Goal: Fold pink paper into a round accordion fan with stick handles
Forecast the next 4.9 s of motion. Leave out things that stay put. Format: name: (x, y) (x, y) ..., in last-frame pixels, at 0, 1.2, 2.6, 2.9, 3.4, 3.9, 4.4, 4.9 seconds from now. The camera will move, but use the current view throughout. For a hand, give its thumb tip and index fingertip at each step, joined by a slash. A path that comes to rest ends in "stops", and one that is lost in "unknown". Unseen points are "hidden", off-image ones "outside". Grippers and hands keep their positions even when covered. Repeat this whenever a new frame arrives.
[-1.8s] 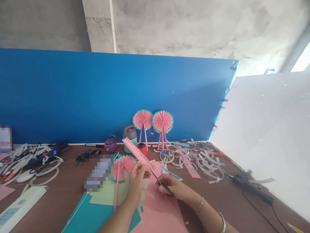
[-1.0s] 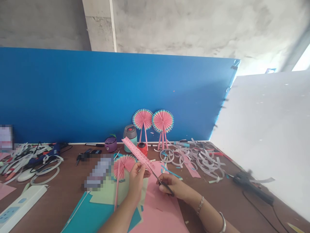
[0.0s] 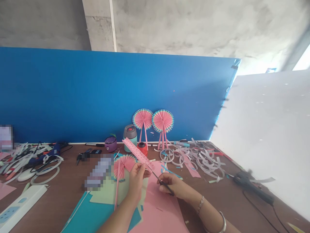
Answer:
folded pink paper handle strip: (139, 156) (143, 158) stops

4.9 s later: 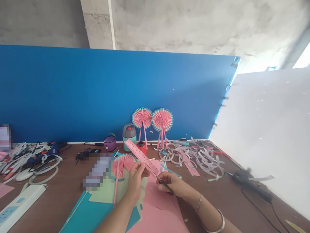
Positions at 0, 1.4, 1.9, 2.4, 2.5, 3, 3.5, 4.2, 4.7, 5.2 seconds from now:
folded pink paper handle strip: (142, 159) (145, 162) (146, 163) (146, 164) stops
right hand: (158, 189)/(159, 185) (159, 190)/(160, 185) (159, 189)/(159, 185) (159, 191)/(162, 186) (159, 192)/(162, 186) (162, 189)/(164, 188) (156, 188)/(159, 185) stops

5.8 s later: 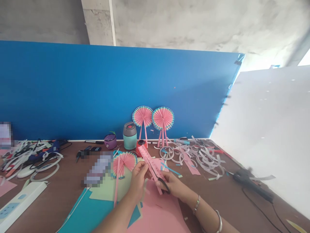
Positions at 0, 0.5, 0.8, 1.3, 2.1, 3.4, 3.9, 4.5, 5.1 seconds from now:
folded pink paper handle strip: (151, 170) (153, 175) (154, 175) (154, 176) (154, 179) (158, 184) (158, 186) (160, 189) (163, 196)
right hand: (156, 184)/(157, 183) (156, 187)/(161, 184) (154, 187)/(157, 183) (154, 187)/(158, 185) (161, 189)/(163, 185) (159, 187)/(160, 185) (158, 188)/(160, 186) (157, 187)/(160, 186) (158, 187)/(156, 184)

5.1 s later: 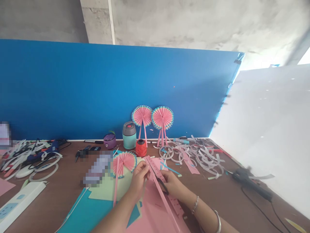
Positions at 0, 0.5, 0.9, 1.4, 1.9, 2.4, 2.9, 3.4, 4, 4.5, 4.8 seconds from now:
black-handled scissors: (159, 181) (164, 177) (173, 170) (171, 165) (177, 165) stops
folded pink paper handle strip: (162, 195) (163, 195) (157, 193) (160, 182) (156, 170) (156, 174) (156, 174) (155, 171) (167, 191) (158, 186) (164, 191)
pink paper offcut strip: (170, 193) (169, 182) (180, 179) (174, 174) stops
left hand: (149, 165)/(147, 171) (150, 165)/(148, 172) (149, 164)/(149, 168) (149, 164)/(147, 166) (151, 164)/(154, 167) (145, 162)/(151, 159) (151, 165)/(157, 164) (133, 157)/(136, 152) (145, 161)/(151, 157) (123, 167)/(128, 162) (126, 168)/(128, 168)
right hand: (157, 186)/(156, 183) (159, 178)/(160, 175) (177, 171)/(177, 167) (169, 165)/(167, 165) (161, 173)/(157, 174) (157, 174)/(159, 181) (155, 174)/(156, 182) (165, 177)/(166, 182) (156, 178)/(156, 180) (160, 178)/(157, 182) (166, 159)/(164, 163)

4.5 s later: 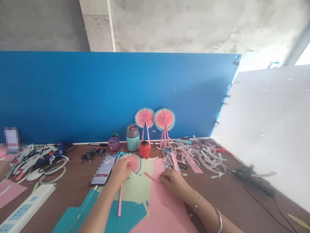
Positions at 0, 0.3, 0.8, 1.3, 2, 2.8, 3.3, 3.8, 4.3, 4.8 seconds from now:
folded pink paper handle strip: (163, 186) (160, 194) stops
pink pleated fan with teal rim: (130, 164) (132, 166) (134, 168) (135, 168) (133, 170) stops
thin white tape roll: (169, 153) (169, 153) (167, 150) (165, 144) (154, 158) (152, 161) (153, 160) stops
left hand: (129, 168)/(133, 163) (131, 169)/(133, 169) (136, 169)/(137, 172) (136, 168)/(137, 170) (145, 172)/(150, 160) (144, 169)/(145, 172) (146, 170)/(145, 166) (143, 168)/(144, 170) stops
right hand: (165, 178)/(162, 182) (170, 159)/(168, 163) (167, 155)/(165, 154) (166, 144)/(165, 148) (154, 168)/(152, 169) (151, 173)/(150, 174) (152, 171)/(152, 173) (155, 168)/(154, 170) (157, 169)/(153, 171) (158, 168)/(152, 169)

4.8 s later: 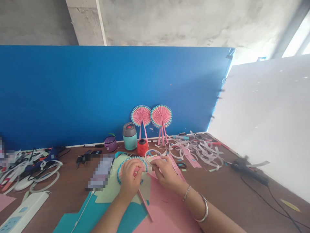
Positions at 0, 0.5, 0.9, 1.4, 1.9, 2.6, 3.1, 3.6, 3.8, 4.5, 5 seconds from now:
pink pleated fan with teal rim: (131, 171) (131, 171) (131, 171) (131, 171) (134, 170) (137, 171) stops
thin white tape roll: (153, 159) (164, 152) (168, 158) stops
left hand: (142, 167)/(142, 170) (132, 161)/(132, 163) (143, 168)/(143, 171) (123, 160)/(127, 164) (131, 172)/(134, 167) (134, 173)/(138, 170) (136, 173)/(140, 172) stops
right hand: (157, 166)/(150, 168) (166, 157)/(162, 155) (152, 169)/(148, 168) (157, 166)/(153, 166) (155, 176)/(150, 177) (150, 171)/(147, 174) (149, 170)/(147, 173) (151, 170)/(148, 174) (150, 170)/(149, 174) (151, 170)/(148, 173) (156, 169)/(153, 169)

